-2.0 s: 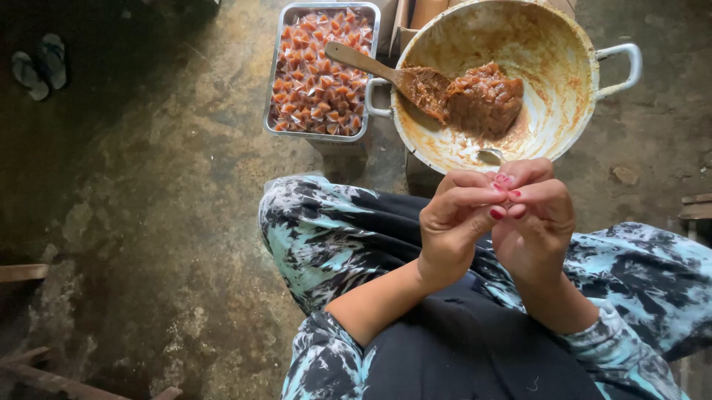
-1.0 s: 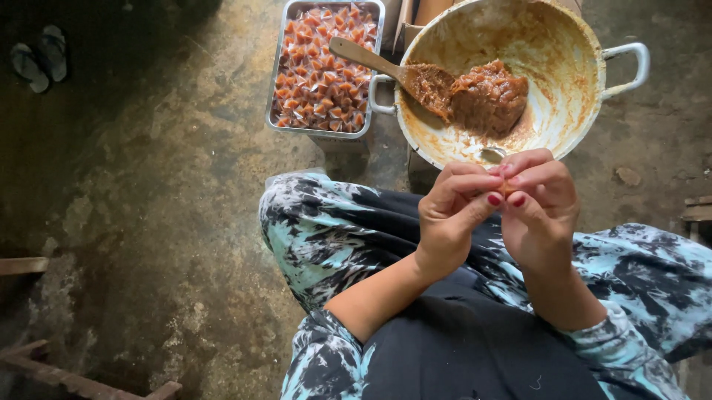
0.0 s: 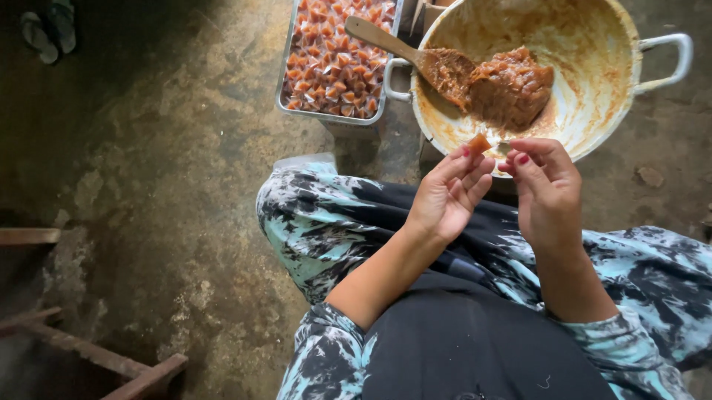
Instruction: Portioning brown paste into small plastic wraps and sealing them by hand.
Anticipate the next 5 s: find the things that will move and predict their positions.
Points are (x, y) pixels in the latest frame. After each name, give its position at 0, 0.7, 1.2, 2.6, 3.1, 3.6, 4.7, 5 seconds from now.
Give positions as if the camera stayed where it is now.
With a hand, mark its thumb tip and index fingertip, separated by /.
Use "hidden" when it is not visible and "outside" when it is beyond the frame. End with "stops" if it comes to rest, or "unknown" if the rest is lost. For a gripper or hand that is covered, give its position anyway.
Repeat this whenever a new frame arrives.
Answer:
small metal spoon: (506, 148) (506, 148) (506, 148) (529, 161) (527, 150) (492, 102) (489, 124) (494, 125)
small clear plastic wrap with brown paste: (478, 144) (478, 151) (491, 166) (309, 100) hidden hidden hidden hidden
left hand: (470, 154)/(474, 146) (464, 158)/(468, 140) (480, 171)/(480, 146) (315, 105)/(305, 103) (456, 259)/(454, 253) (471, 273)/(475, 257) (468, 172)/(464, 183) (468, 173)/(462, 184)
right hand: (522, 156)/(518, 143) (485, 148)/(485, 147) (504, 164)/(507, 164) (556, 175)/(559, 165) (548, 166)/(555, 159) (509, 117)/(498, 107) (506, 140)/(495, 132) (512, 144)/(501, 134)

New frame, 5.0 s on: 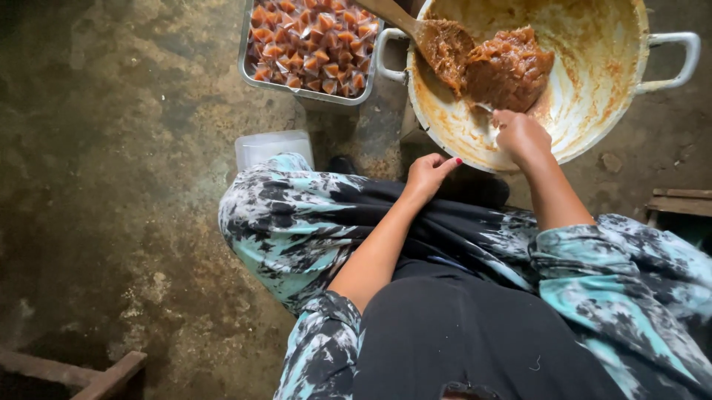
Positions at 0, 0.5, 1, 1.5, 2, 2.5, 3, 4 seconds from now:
small metal spoon: (486, 108) (479, 107) (490, 108) (485, 111) (486, 109) (482, 114) (473, 121) (513, 135)
left hand: (458, 160)/(449, 169) (459, 159)/(450, 168) (458, 159)/(449, 169) (460, 160)/(450, 170) (460, 159)/(450, 169) (460, 158)/(450, 168) (459, 158)/(450, 168) (448, 258)/(441, 252)
right hand: (505, 131)/(493, 118) (504, 127)/(489, 113) (513, 126)/(498, 112) (503, 122)/(489, 122) (510, 124)/(496, 110) (492, 132)/(486, 120) (488, 135)/(480, 127) (528, 153)/(514, 135)

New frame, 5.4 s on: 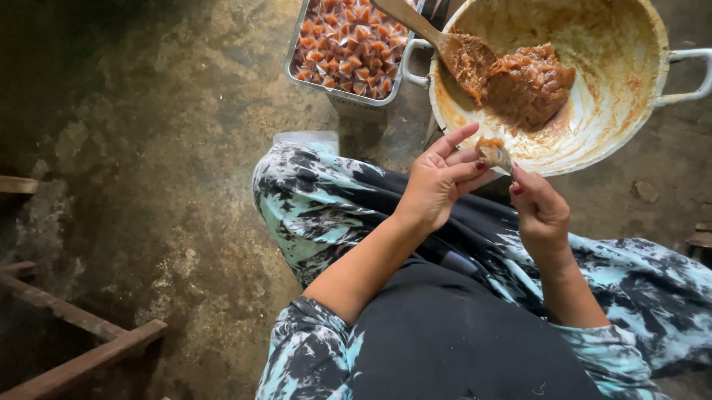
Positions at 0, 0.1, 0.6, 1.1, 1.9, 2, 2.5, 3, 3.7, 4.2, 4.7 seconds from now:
small metal spoon: (502, 161) (504, 164) (518, 176) (527, 175) (558, 132) (552, 135) (561, 144) stops
small clear plastic wrap with brown paste: (485, 157) (487, 159) (491, 161) (484, 163) (469, 157) (473, 161) (485, 176) (493, 170) (499, 180) (508, 175) (513, 177)
left hand: (485, 164)/(479, 126) (486, 167)/(479, 130) (486, 169)/(480, 130) (481, 173)/(474, 134) (458, 167)/(452, 130) (462, 171)/(459, 135) (465, 183)/(473, 146) (469, 162)/(466, 140) (480, 175)/(484, 171) (475, 194)/(499, 157) (508, 192)/(515, 164)
right hand: (511, 188)/(515, 168) (508, 188)/(511, 169) (513, 192)/(514, 178) (531, 191)/(530, 177) (578, 163)/(567, 148) (567, 167)/(559, 150) (494, 167)/(484, 154) (508, 168)/(501, 156) (516, 186)/(503, 168) (531, 181)/(512, 160) (530, 203)/(542, 187)

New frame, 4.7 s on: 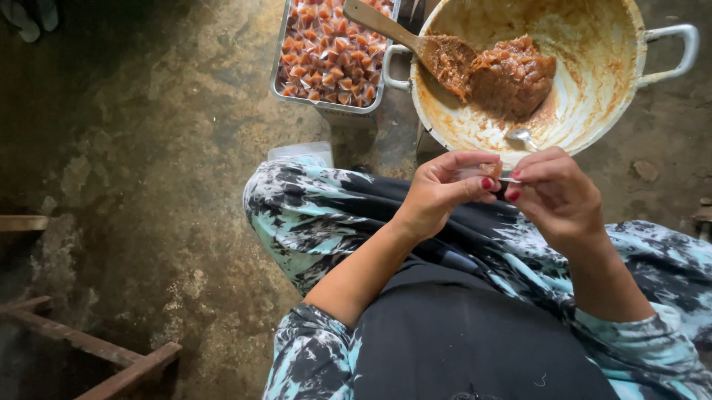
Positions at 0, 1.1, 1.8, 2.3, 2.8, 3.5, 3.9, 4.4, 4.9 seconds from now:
small clear plastic wrap with brown paste: (492, 172) (516, 218) (502, 201) (498, 195) (498, 171) (506, 162) (510, 164) (514, 168) (517, 171)
left hand: (489, 187)/(494, 159) (511, 233)/(523, 204) (488, 192)/(500, 186) (486, 184)/(487, 181) (482, 166)/(488, 149) (493, 159)/(501, 143) (496, 169)/(499, 152) (503, 176)/(506, 157) (500, 165)/(506, 145)
right hand: (511, 196)/(521, 179) (540, 226)/(497, 150) (520, 192)/(517, 194) (512, 185)/(509, 187) (513, 187)/(520, 159) (513, 171)/(518, 152) (521, 170)/(524, 158) (523, 174)/(523, 163) (563, 164)/(537, 132)

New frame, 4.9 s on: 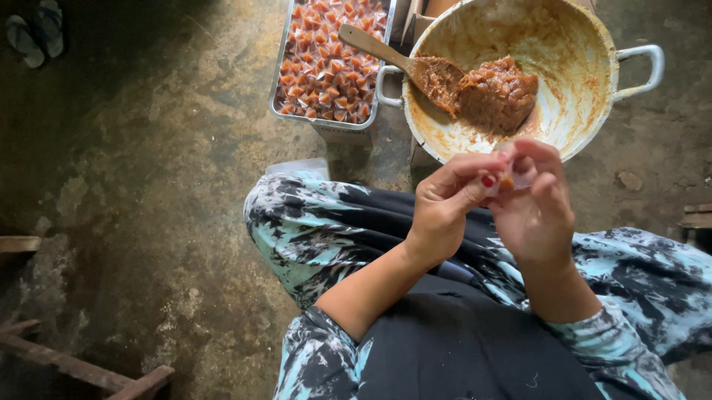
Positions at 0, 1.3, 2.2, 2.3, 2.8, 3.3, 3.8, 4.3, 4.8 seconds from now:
small metal spoon: (514, 155) (514, 155) (514, 155) (514, 155) (512, 158) (511, 159) (510, 160) (517, 156) (494, 122)
small clear plastic wrap with brown paste: (506, 181) (507, 174) (506, 176) (505, 176) (491, 158) (479, 158) (358, 121) (351, 119) hidden
left hand: (490, 176)/(495, 158) (499, 183)/(500, 168) (499, 188)/(498, 173) (500, 189)/(497, 174) (472, 162)/(477, 152) (468, 162)/(473, 142) (359, 128)/(347, 119) (353, 126)/(344, 115) (450, 173)/(447, 180)
right hand: (548, 174)/(523, 146) (524, 187)/(516, 174) (511, 184)/(512, 178) (511, 183)/(511, 179) (518, 162)/(509, 147) (498, 144)/(491, 145) (544, 177)/(538, 165) (532, 179)/(536, 167) (530, 148)/(507, 130)

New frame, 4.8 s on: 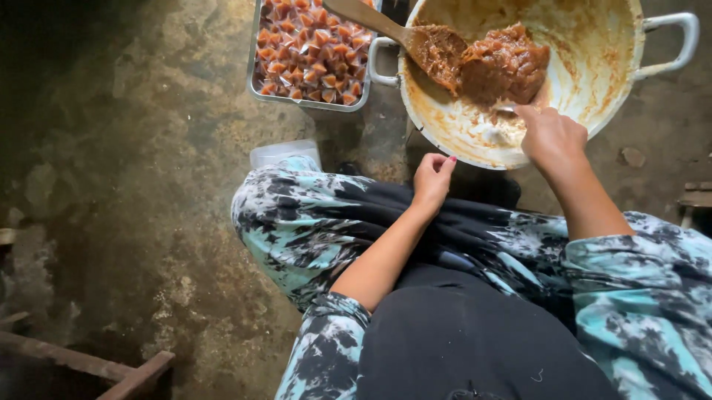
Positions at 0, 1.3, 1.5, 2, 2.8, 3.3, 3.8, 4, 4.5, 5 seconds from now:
small metal spoon: (507, 108) (488, 94) (485, 98) (490, 103) (481, 125) (488, 124) (493, 123) (489, 124) (469, 120) (476, 125)
right hand: (541, 132)/(516, 109) (498, 110)/(502, 96) (495, 117)/(498, 99) (498, 106)/(504, 111) (506, 135)/(495, 123) (502, 141)/(497, 133) (502, 138)/(504, 135) (498, 135)/(497, 136) (488, 133)/(475, 123) (490, 138)/(484, 136)

